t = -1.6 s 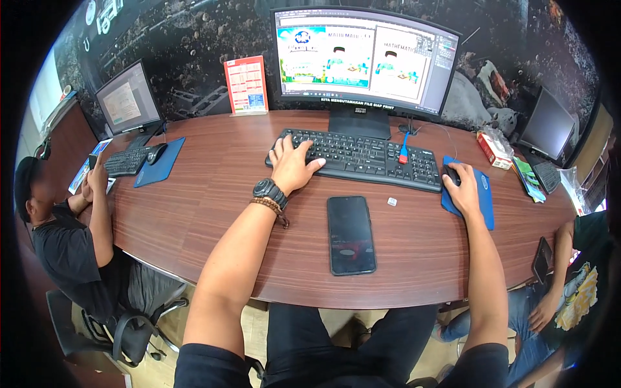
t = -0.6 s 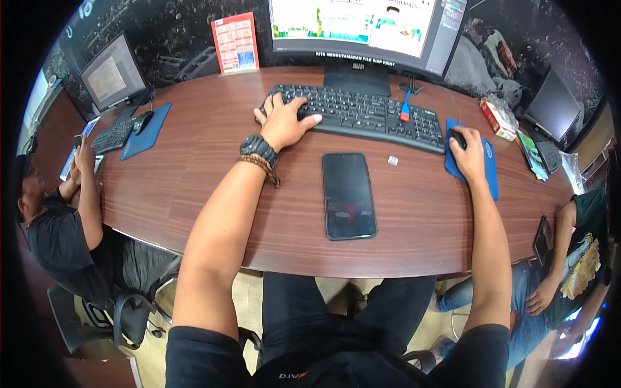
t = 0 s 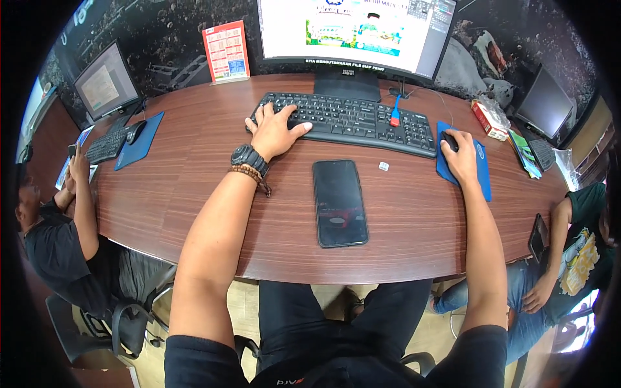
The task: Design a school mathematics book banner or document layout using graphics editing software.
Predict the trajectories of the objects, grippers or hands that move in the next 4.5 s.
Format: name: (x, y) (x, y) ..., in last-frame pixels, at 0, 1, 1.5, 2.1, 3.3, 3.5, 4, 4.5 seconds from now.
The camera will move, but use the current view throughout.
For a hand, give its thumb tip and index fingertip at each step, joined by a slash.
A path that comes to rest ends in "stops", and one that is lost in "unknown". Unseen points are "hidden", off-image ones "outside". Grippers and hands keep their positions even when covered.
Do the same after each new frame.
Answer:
left hand: (308, 128)/(293, 108) (304, 123)/(289, 108) (297, 121)/(282, 104) (298, 120)/(281, 102) (301, 128)/(265, 112) (302, 128)/(264, 116) (303, 128)/(267, 119) (282, 117)/(271, 108)

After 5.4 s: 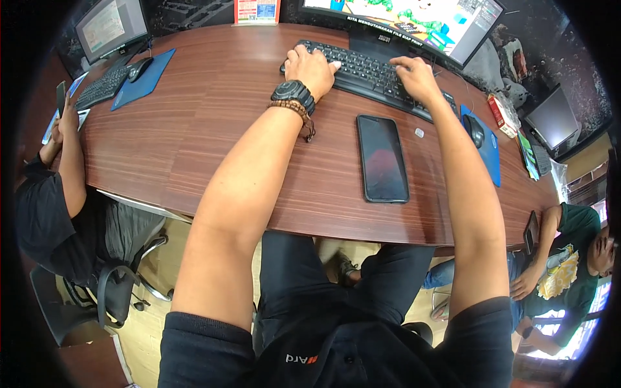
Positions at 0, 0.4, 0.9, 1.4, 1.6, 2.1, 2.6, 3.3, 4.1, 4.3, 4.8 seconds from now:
black computer mouse: (474, 131) (474, 131) (473, 118) (473, 124) (471, 123) (474, 126) (474, 126) hidden hidden (474, 125) (474, 127)
left hand: (337, 63)/(314, 59) (347, 74)/(322, 61) (346, 71)/(323, 58) (338, 71)/(318, 59) (322, 69)/(305, 55) (323, 74)/(299, 67) (327, 73)/(312, 66) unknown
right hand: (396, 68)/(389, 63) (383, 73)/(382, 67) (465, 111)/(469, 106) (465, 122)/(469, 114) stops

